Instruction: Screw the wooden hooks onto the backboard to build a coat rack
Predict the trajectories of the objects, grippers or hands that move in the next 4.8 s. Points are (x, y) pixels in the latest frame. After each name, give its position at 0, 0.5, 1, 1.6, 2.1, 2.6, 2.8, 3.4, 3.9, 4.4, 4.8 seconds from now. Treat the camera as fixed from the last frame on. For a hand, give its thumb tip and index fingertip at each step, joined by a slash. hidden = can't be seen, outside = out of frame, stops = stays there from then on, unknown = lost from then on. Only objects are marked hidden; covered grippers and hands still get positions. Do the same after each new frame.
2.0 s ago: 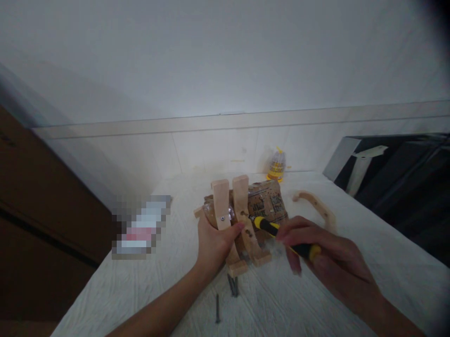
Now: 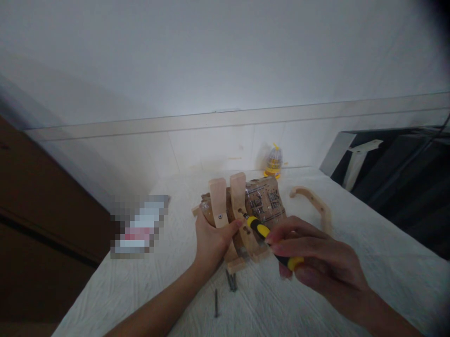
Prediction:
right hand: (291, 273)/(273, 252) (288, 262)/(299, 252) (294, 265)/(274, 246) (288, 260)/(276, 249) (289, 266)/(279, 249) (282, 270)/(281, 246) (276, 267)/(294, 260) (284, 282)/(269, 267) (282, 278)/(290, 254) (286, 278)/(274, 261) (285, 279)/(279, 251)

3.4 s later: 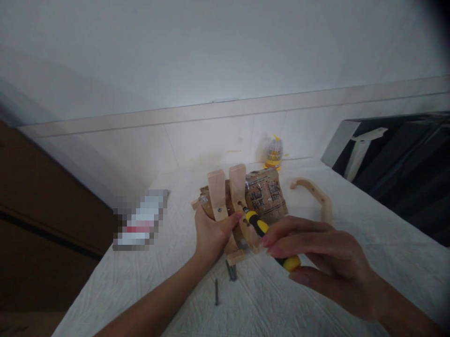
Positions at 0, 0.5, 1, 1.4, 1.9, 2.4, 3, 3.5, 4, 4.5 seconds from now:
yellow and black screwdriver: (268, 237) (272, 236) (274, 236) (271, 236) (278, 230) (270, 237) (270, 236) (276, 235) (271, 237) (273, 238)
right hand: (283, 272)/(267, 257) (280, 268)/(288, 244) (285, 268)/(272, 252) (283, 269)/(277, 242) (281, 258)/(290, 235) (278, 277)/(260, 257) (279, 270)/(285, 243) (285, 267)/(287, 239) (285, 271)/(279, 244) (286, 265)/(284, 251)

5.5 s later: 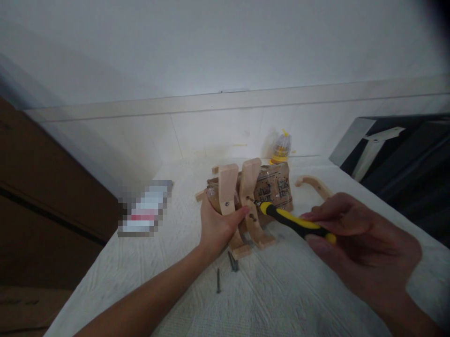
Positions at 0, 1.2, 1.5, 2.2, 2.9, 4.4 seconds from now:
yellow and black screwdriver: (292, 222) (286, 227) (291, 225) (283, 230) (292, 216) (279, 219)
brown backboard with wooden hooks: (248, 198) (249, 198) (249, 198) (249, 198) (243, 190) (238, 189)
left hand: (250, 206)/(229, 192) (250, 206)/(230, 189) (251, 206)/(228, 190) (251, 206)/(228, 189) (246, 202)/(220, 187) (241, 200)/(218, 186)
right hand: (298, 238)/(317, 245) (296, 256)/(303, 227) (292, 250)/(310, 228) (303, 262)/(282, 243) (290, 231)/(305, 224) (278, 219)/(273, 219)

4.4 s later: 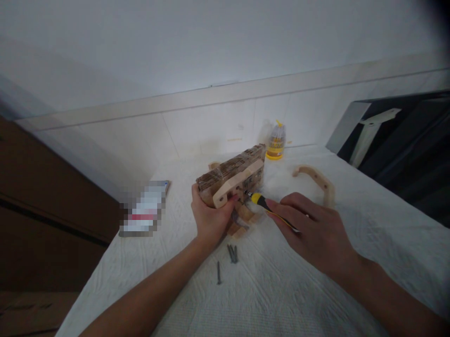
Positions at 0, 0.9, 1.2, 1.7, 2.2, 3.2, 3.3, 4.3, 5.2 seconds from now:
right hand: (272, 210)/(268, 211) (265, 204)/(273, 216) (264, 201)/(273, 211) (266, 209)/(266, 207) (263, 210)/(265, 212) (262, 205)/(265, 206) (265, 204)/(263, 205) (271, 208)/(259, 206) (263, 205)/(265, 204)

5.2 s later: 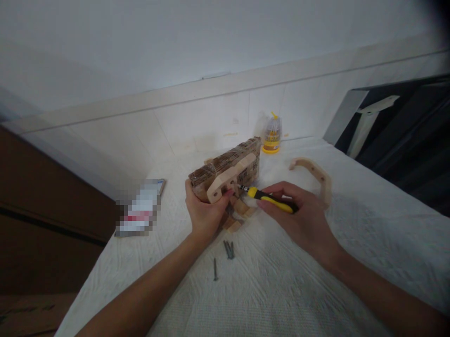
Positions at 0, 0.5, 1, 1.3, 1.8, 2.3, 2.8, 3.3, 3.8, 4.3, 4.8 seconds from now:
yellow and black screwdriver: (269, 198) (268, 205) (265, 207) (262, 202) (272, 199) (266, 203) (263, 208) (266, 199) (264, 205) (270, 204) (268, 198)
right hand: (257, 200)/(260, 199) (261, 206)/(256, 201) (257, 197)/(254, 210) (254, 199)/(257, 206) (261, 197)/(263, 196) (261, 200)/(260, 201) (254, 197)/(253, 210) (259, 200)/(259, 197) (255, 204)/(257, 208) (260, 197)/(265, 206) (257, 200)/(259, 196)

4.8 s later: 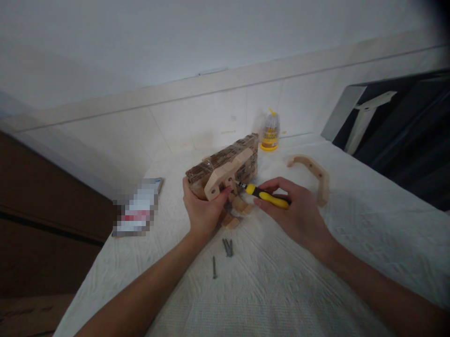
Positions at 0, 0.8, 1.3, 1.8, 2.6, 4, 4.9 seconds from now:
yellow and black screwdriver: (266, 196) (269, 203) (267, 201) (266, 207) (267, 203) (268, 201) (268, 207)
right hand: (256, 198)/(258, 194) (257, 196)/(255, 202) (265, 197)/(259, 198) (254, 194)/(253, 205) (260, 199)/(260, 204) (262, 196)/(258, 197) (255, 194)/(254, 200)

